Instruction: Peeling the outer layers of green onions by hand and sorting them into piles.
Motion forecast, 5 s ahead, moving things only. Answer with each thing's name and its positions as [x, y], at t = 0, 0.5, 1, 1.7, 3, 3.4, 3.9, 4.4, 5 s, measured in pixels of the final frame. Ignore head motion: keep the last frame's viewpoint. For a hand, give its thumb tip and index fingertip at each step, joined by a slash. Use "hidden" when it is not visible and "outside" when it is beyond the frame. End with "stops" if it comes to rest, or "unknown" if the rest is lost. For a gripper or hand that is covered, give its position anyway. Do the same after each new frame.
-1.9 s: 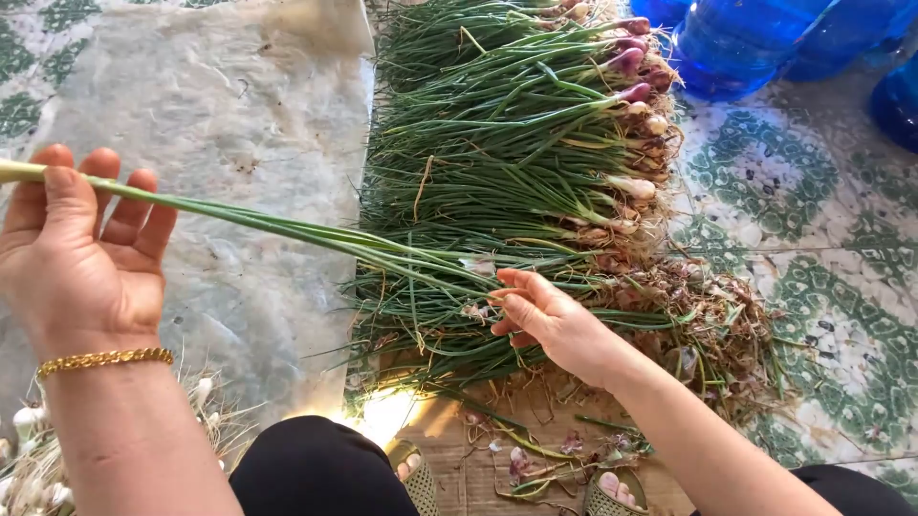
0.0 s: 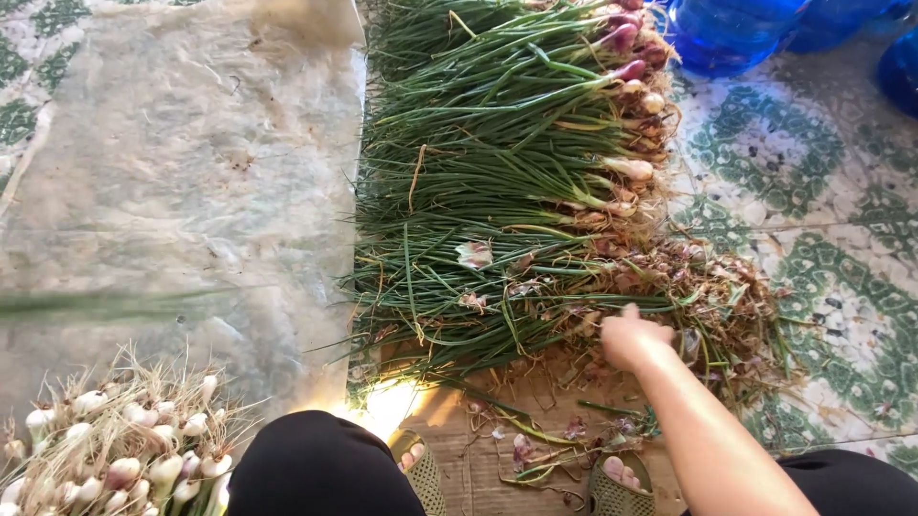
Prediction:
green onion with round white bulb: hidden [548, 244] [530, 209] [554, 242] [554, 254] [560, 253] [564, 266] [568, 267] [550, 275]
right hand: [620, 363]/[614, 349] [598, 245]/[593, 238] [581, 217]/[583, 213] [624, 278]/[604, 256] [571, 227]/[579, 211] [563, 239]/[569, 234] [631, 212]/[625, 206] [587, 242]/[583, 247] [749, 175]/[736, 184]

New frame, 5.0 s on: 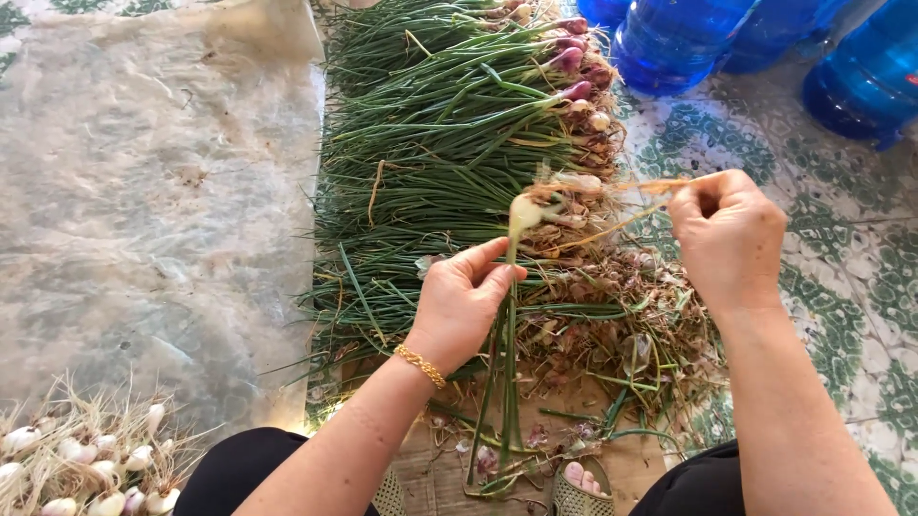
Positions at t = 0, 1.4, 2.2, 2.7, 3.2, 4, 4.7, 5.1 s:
green onion with round white bulb: [511, 294] [517, 311] [506, 307] [524, 301] [520, 302] [512, 274] [498, 275] [464, 240]
left hand: [513, 270]/[512, 244] [531, 298]/[533, 254] [517, 289]/[523, 249] [521, 289]/[532, 240] [514, 297]/[535, 248] [514, 247]/[523, 220] [511, 238]/[504, 225] [461, 201]/[440, 198]
right hand: [688, 196]/[678, 205] [648, 206]/[663, 194] [721, 200]/[717, 189] [521, 266]/[528, 252] [534, 259]/[533, 277] [549, 294]/[557, 283] [519, 281]/[520, 288] [560, 343]/[576, 354]

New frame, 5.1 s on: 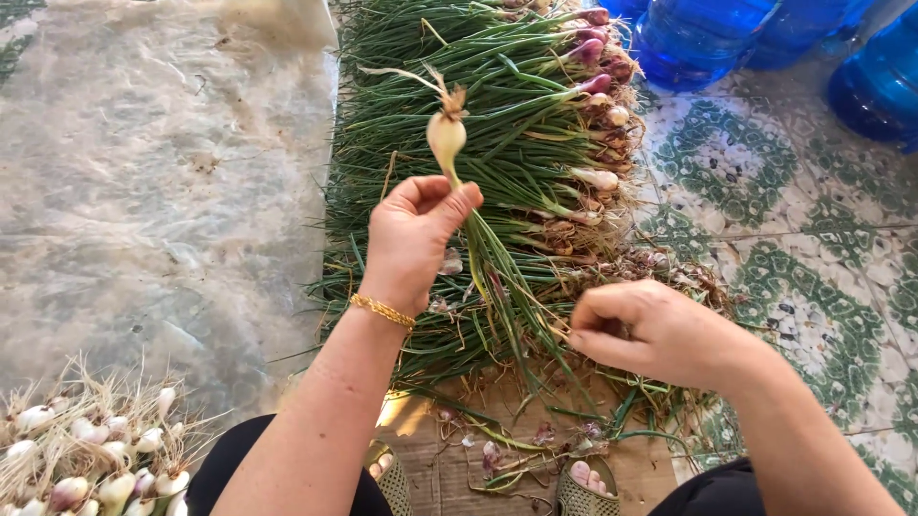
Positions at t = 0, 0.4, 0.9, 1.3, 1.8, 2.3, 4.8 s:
green onion with round white bulb: [478, 234] [432, 199] [485, 229] [499, 246] [513, 262] [387, 192] hidden
left hand: [476, 193]/[454, 189] [417, 161]/[397, 170] [492, 191]/[466, 198] [512, 210]/[491, 209] [535, 224]/[515, 223] [381, 131]/[365, 132] [86, 277]/[60, 268]
right hand: [573, 342]/[589, 353] [644, 310]/[676, 325] [522, 266]/[520, 262] [531, 255]/[514, 242] [533, 256]/[516, 253] [724, 282]/[770, 253] [604, 215]/[598, 213]

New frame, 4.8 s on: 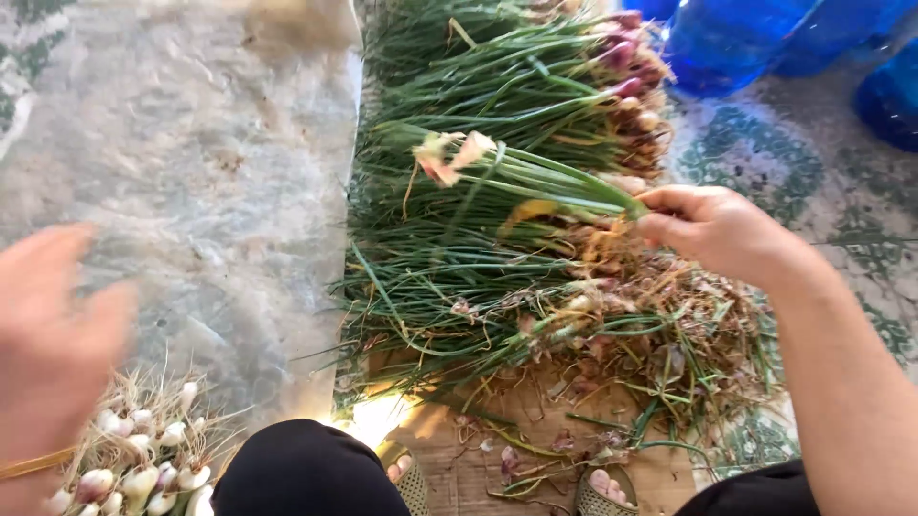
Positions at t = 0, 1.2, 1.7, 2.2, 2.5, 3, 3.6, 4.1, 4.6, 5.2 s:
thick green onion with pale oval bulb: [574, 188] [582, 248] [580, 243] [587, 256] [586, 292] [540, 236] [553, 223] [542, 264] [540, 281] [543, 292]
left hand: [139, 272]/[115, 262] [574, 263]/[579, 232] [566, 260]/[569, 225] [579, 276]/[583, 237] [590, 297]/[578, 242] [544, 248]/[534, 179] [544, 254]/[559, 177] [562, 230]/[568, 216] [563, 248]/[570, 235] [573, 254]/[580, 251]
right hand: [639, 223]/[631, 220] [613, 244]/[608, 245] [631, 237]/[619, 216] [634, 204]/[620, 210] [661, 232]/[641, 232] [717, 299]/[720, 289] [571, 260]/[557, 255] [575, 270]/[560, 249] [617, 228]/[612, 224] [659, 215]/[653, 213]

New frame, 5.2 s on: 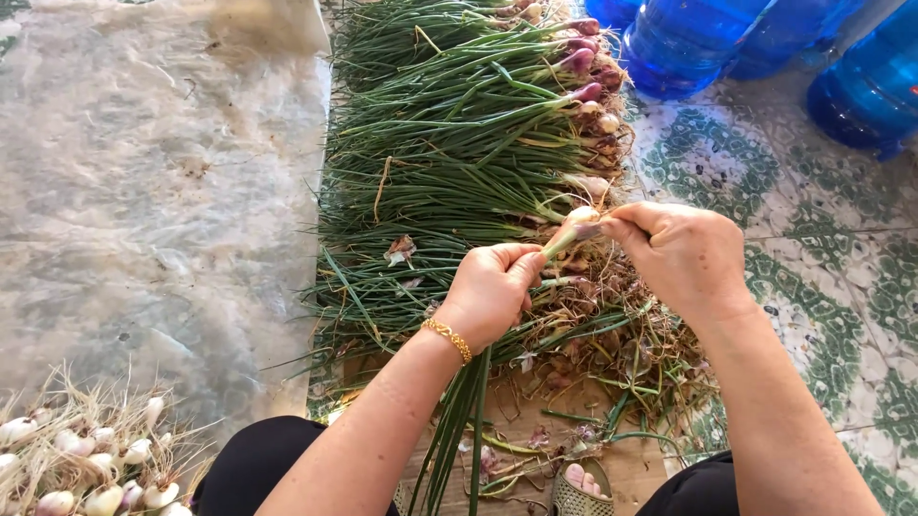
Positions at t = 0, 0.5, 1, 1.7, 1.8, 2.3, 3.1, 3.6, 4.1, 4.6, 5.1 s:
thick green onion with pale oval bulb: [509, 294] [503, 293] [479, 298] [517, 298] [518, 299] [523, 292] [475, 309] [472, 305] [498, 253] [525, 278] [436, 196]
left hand: [538, 255]/[545, 252] [523, 262]/[534, 254] [511, 266]/[524, 259] [533, 294]/[519, 251] [534, 295]/[521, 251] [539, 294]/[526, 249] [527, 288]/[544, 267] [514, 286]/[535, 267] [510, 229]/[515, 201] [543, 264]/[561, 240] [439, 168]/[433, 115]
right hand: [616, 216]/[611, 213] [565, 265]/[564, 246] [653, 198]/[629, 204] [547, 271]/[553, 268] [550, 270]/[557, 266] [586, 237]/[579, 230] [712, 218]/[704, 201] [684, 213]/[659, 208] [638, 235]/[632, 198] [647, 206]/[625, 218] [741, 290]/[753, 259]

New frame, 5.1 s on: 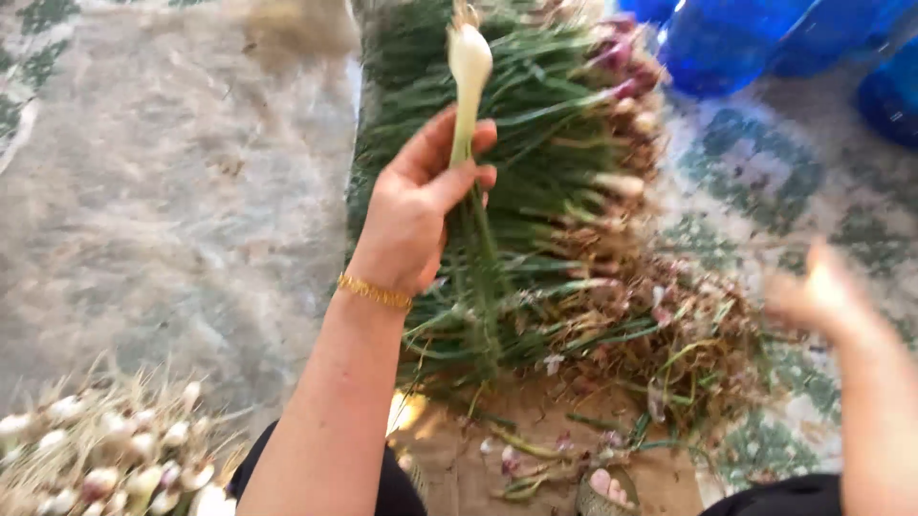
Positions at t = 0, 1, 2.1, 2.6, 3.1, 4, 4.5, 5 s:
thick green onion with pale oval bulb: [468, 193] [318, 179] hidden hidden hidden hidden hidden hidden
green onion with reddish bulb: hidden hidden [520, 269] [539, 268] [534, 260] [558, 257] stops
left hand: [472, 165]/[468, 112] [228, 123]/[182, 89] unknown
right hand: [783, 298]/[797, 266] [561, 290]/[551, 309] [562, 401]/[566, 396] [612, 277]/[608, 275] [604, 261]/[607, 246] [626, 229]/[620, 192] [631, 225]/[611, 238] [776, 179]/[770, 184]

